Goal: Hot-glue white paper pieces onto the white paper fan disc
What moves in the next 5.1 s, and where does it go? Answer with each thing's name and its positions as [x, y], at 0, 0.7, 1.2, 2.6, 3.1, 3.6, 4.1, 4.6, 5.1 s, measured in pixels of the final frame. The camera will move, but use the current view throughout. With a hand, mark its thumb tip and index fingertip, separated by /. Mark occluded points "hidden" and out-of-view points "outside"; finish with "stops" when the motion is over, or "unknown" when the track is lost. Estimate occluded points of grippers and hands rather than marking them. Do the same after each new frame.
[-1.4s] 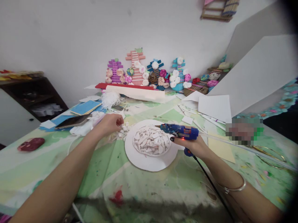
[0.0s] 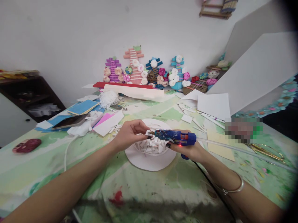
blue hot glue gun: [177, 137] [182, 131] [184, 129] [182, 129] [183, 128] [185, 128] [183, 129] [180, 133] [178, 135]
small white paper piece: [149, 133] [139, 123] [144, 126] [145, 129] hidden hidden hidden hidden hidden
small white paper piece: hidden hidden hidden hidden hidden [116, 124] [139, 122] [147, 130] [150, 133]
left hand: [151, 137]/[148, 132] [141, 125]/[139, 123] [142, 124]/[145, 126] [137, 128]/[145, 128] [114, 121]/[116, 119] [115, 124]/[116, 123] [140, 124]/[137, 121] [148, 132]/[148, 128] [152, 135]/[149, 130]
right hand: [168, 146]/[165, 140] [172, 139]/[174, 139] [174, 136]/[173, 134] [174, 137]/[174, 135] [174, 136]/[171, 131] [175, 136]/[172, 131] [174, 136]/[174, 134] [171, 141]/[170, 137] [169, 144]/[168, 139]

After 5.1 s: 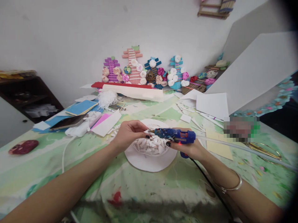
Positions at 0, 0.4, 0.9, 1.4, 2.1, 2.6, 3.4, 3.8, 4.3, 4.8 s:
blue hot glue gun: [176, 135] [178, 135] [180, 134] [186, 125] [204, 115] [205, 115] [203, 115] [204, 116] [202, 116] [202, 117]
small white paper piece: [149, 133] [147, 131] [145, 127] [144, 126] [165, 134] hidden hidden hidden hidden hidden
left hand: [150, 135]/[148, 130] [149, 134]/[146, 129] [146, 130]/[143, 125] [146, 128]/[144, 124] [158, 131]/[163, 136] unknown
right hand: [168, 144]/[167, 139] [168, 143]/[168, 141] [171, 142]/[173, 143] [176, 132]/[177, 131] [190, 120]/[192, 122] [192, 120]/[192, 121] [191, 120]/[192, 122] [191, 121]/[192, 123] [189, 122]/[190, 123] [189, 122]/[190, 123]

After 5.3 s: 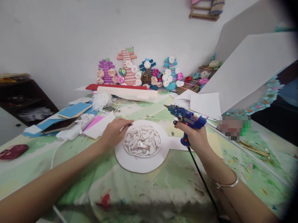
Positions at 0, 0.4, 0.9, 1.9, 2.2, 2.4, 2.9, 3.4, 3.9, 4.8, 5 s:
blue hot glue gun: [187, 116] [183, 118] [181, 120] [175, 123] [175, 123] [174, 123] [174, 124] [174, 125] [174, 125] [177, 130] [177, 132]
small white paper piece: hidden hidden hidden hidden hidden hidden hidden hidden [119, 132] [120, 127] [134, 128]
left hand: [128, 126]/[134, 123] [110, 123]/[111, 123] [117, 132]/[125, 128] [116, 126]/[118, 125] [117, 132]/[119, 128] [112, 131]/[114, 126] [103, 133]/[108, 132] [106, 131]/[111, 130] [117, 134]/[122, 133] [120, 127]/[122, 126] [134, 127]/[135, 126]
right hand: [176, 122]/[179, 123] [173, 125]/[176, 125] [170, 126]/[173, 125] [167, 129]/[169, 128] [167, 130]/[169, 129] [167, 130]/[168, 128] [166, 130]/[167, 128] [166, 131]/[165, 127] [167, 131]/[169, 131] [174, 138]/[177, 137] [175, 141]/[177, 140]

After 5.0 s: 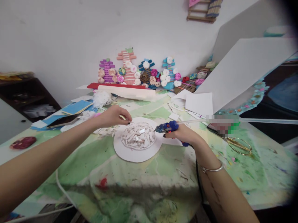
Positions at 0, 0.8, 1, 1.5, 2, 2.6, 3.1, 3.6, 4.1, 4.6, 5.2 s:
small white paper piece: [130, 124] [155, 127] [153, 126] [155, 130] [153, 130] [155, 130] [153, 130] [152, 130] [152, 129] [153, 131] [154, 134]
left hand: [130, 122]/[131, 122] [155, 126]/[156, 125] [153, 125]/[153, 125] [155, 130]/[155, 128] [152, 128]/[153, 129] [153, 128]/[155, 129] [150, 128]/[153, 128] [150, 129]/[152, 130] [150, 127]/[153, 127] [152, 129]/[154, 130] [153, 132]/[152, 136]

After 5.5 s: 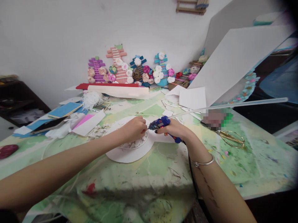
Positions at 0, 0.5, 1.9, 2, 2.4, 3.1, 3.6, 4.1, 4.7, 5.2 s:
left hand: [144, 130]/[143, 135] [142, 129]/[144, 132] [144, 130]/[144, 133] [143, 130]/[144, 133] [141, 130]/[143, 131] [143, 130]/[145, 133] [141, 130]/[144, 133] [141, 128]/[143, 131] [142, 125]/[144, 126] [141, 131]/[144, 133]

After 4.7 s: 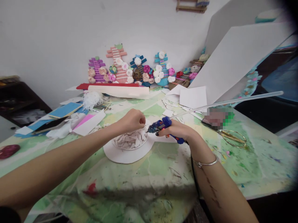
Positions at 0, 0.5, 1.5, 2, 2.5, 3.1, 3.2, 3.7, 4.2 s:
left hand: [142, 125]/[144, 126] [142, 130]/[145, 133] [143, 132]/[144, 135] [142, 132]/[144, 135] [143, 134]/[145, 136] [138, 122]/[141, 122] [134, 123]/[136, 122] [125, 125]/[129, 124] [97, 126]/[99, 126]
right hand: [160, 135]/[161, 135] [161, 136]/[162, 135] [161, 136]/[163, 135] [161, 136]/[163, 135] [161, 135]/[163, 135] [161, 130]/[161, 129] [161, 129]/[161, 128] [157, 132]/[158, 131] [151, 127]/[153, 126]

